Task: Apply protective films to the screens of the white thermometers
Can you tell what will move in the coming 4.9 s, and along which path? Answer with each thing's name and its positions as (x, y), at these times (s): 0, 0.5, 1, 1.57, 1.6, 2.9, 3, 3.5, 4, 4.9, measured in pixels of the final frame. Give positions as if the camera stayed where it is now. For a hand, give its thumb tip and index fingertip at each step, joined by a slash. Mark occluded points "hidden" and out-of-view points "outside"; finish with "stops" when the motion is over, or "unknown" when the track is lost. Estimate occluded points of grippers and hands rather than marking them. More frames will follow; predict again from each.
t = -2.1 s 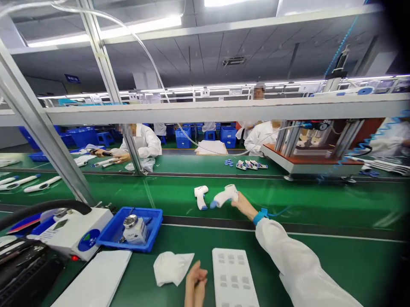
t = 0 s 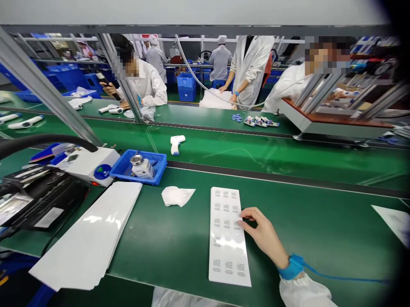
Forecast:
white and blue thermometer: hidden (219, 241) (225, 234) stops
small clear protective film: (237, 224) (238, 224) (237, 230) (228, 218) (227, 218) (227, 219) (227, 219) (226, 218) (228, 219) hidden
right hand: (241, 218)/(242, 218) (240, 218)/(237, 221) (242, 239)/(242, 245) (232, 214)/(232, 218) (232, 213)/(232, 217) (230, 211)/(229, 214) (230, 211)/(228, 214) (230, 212)/(229, 214) (232, 207)/(231, 210) (229, 211)/(232, 204)

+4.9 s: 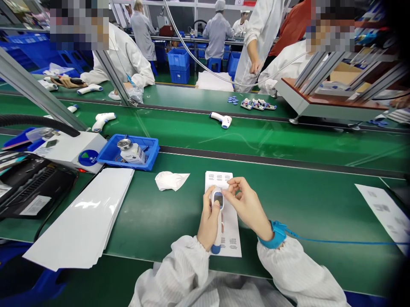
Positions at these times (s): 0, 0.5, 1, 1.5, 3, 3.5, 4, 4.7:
white and blue thermometer: (218, 215) (217, 213) (217, 212) (209, 209) hidden (179, 179) (206, 199) (212, 211)
white and blue thermometer: (222, 119) (222, 119) (222, 119) (222, 119) (179, 110) (210, 136) (271, 183) (276, 187)
left hand: (218, 199)/(214, 188) (226, 219)/(214, 185) (222, 224)/(217, 187) (213, 206)/(209, 183) unknown
right hand: (222, 193)/(225, 186) (218, 191)/(218, 191) (220, 209)/(212, 195) (220, 191)/(218, 186) (176, 113)/(180, 112) (213, 143)/(214, 136) (257, 183)/(256, 174) (219, 200)/(223, 198)

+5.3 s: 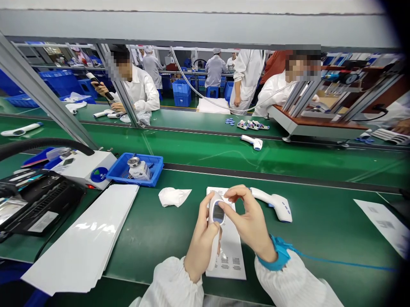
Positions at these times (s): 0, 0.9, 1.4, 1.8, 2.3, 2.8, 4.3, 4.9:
white and blue thermometer: (215, 225) (203, 199) (196, 137) stops
white and blue thermometer: (253, 142) (253, 142) (253, 142) (220, 121) (192, 184) (204, 218) (217, 219) (216, 220)
left hand: (218, 219)/(212, 195) (205, 193)/(194, 180) (197, 192)/(197, 188) unknown
right hand: (224, 201)/(227, 198) (204, 214)/(203, 206) (219, 139)/(223, 136) (227, 131)/(229, 130) (197, 183)/(196, 179) (225, 207)/(220, 201) (227, 216)/(228, 219) (220, 201)/(221, 203)

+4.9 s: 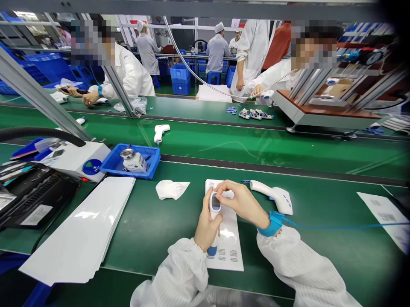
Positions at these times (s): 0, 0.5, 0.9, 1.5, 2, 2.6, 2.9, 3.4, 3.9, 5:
white and blue thermometer: (215, 217) (215, 217) (215, 216) (214, 215) (203, 197) (188, 174) (189, 170) (204, 123) (150, 128) (150, 128)
white and blue thermometer: hidden (232, 125) (232, 125) (232, 125) (232, 125) (232, 125) (232, 125) (232, 125) (224, 123) hidden
right hand: (219, 195)/(220, 198) (218, 195)/(218, 197) (218, 195)/(218, 197) (217, 193)/(217, 196) (218, 189)/(218, 193) (196, 201)/(194, 192) (198, 207)/(194, 193) (206, 140)/(210, 138) (224, 127)/(226, 126) (232, 195)/(231, 194)

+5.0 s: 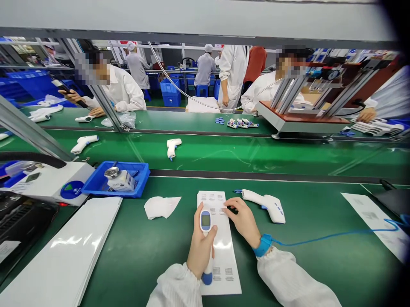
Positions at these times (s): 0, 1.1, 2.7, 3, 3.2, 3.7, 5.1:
white and blue thermometer: hidden (206, 238) hidden hidden (207, 235) (206, 233) (206, 142)
small clear protective film: (222, 211) (212, 219) (210, 219) (209, 219) (210, 219) (210, 215) hidden
right hand: (225, 208)/(223, 207) (218, 226)/(218, 229) (213, 212)/(212, 215) (213, 212)/(212, 215) (213, 213)/(213, 215) (212, 216)/(212, 209) unknown

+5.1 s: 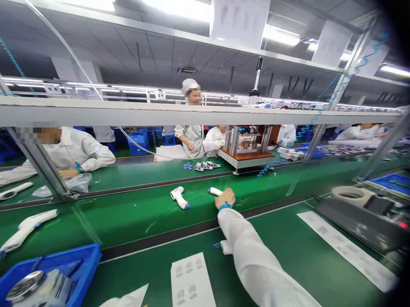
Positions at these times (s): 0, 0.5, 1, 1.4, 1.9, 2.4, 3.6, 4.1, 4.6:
white and blue thermometer: hidden (190, 285) outside outside outside outside outside hidden hidden
small clear protective film: hidden hidden hidden hidden (193, 291) outside outside outside outside

